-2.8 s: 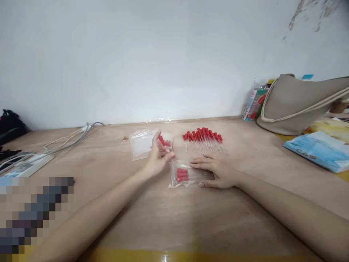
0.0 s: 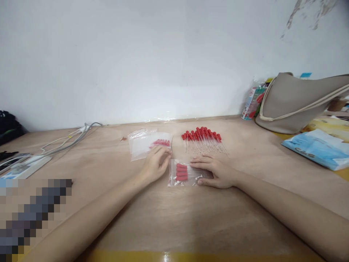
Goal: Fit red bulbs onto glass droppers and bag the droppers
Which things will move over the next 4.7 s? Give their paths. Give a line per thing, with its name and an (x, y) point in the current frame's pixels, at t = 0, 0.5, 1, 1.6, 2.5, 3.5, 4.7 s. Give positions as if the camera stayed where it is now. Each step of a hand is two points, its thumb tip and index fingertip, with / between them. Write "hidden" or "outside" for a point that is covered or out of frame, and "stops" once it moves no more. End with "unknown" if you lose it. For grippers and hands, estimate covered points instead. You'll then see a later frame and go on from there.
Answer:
glass dropper with red bulb: hidden hidden (161, 155) (158, 159) (160, 165) (180, 170) (188, 172)

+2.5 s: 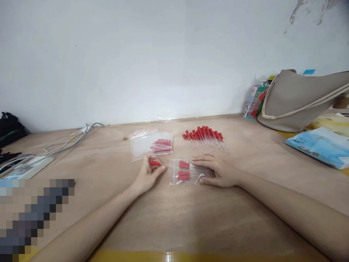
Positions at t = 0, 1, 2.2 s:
glass dropper with red bulb: (162, 165) (181, 170) (189, 171)
left hand: (166, 166)/(156, 160) (177, 174)/(178, 169) (170, 181)/(171, 175)

